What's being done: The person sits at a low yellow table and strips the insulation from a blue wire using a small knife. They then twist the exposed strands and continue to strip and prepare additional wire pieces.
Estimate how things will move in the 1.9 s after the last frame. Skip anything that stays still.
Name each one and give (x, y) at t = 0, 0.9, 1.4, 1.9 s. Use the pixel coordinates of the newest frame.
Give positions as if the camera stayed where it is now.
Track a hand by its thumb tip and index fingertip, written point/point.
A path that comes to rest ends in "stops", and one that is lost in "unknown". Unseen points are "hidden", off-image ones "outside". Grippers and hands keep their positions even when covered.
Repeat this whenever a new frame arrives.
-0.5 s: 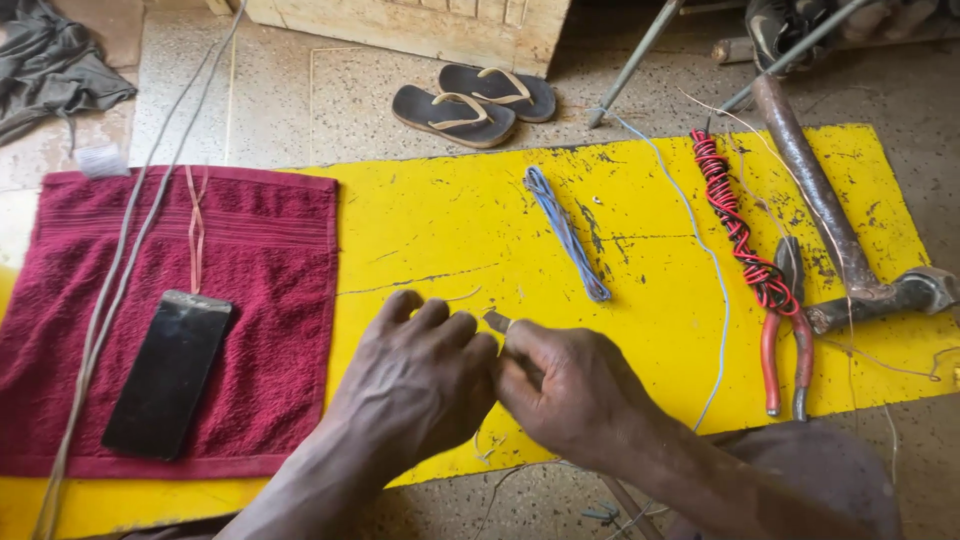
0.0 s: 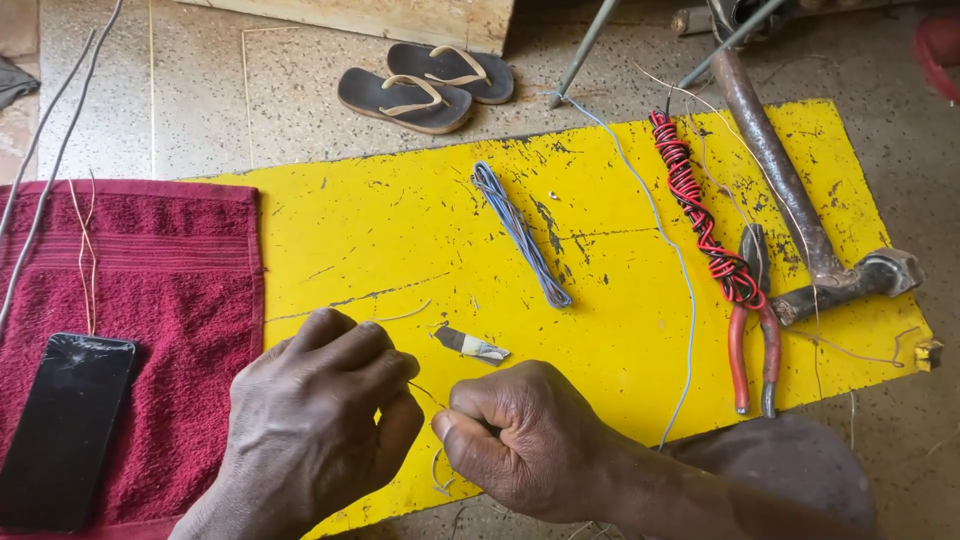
left hand: (406, 384)/(405, 389) outside/(428, 468) unknown
right hand: (439, 424)/(506, 444) outside/(554, 527) unknown

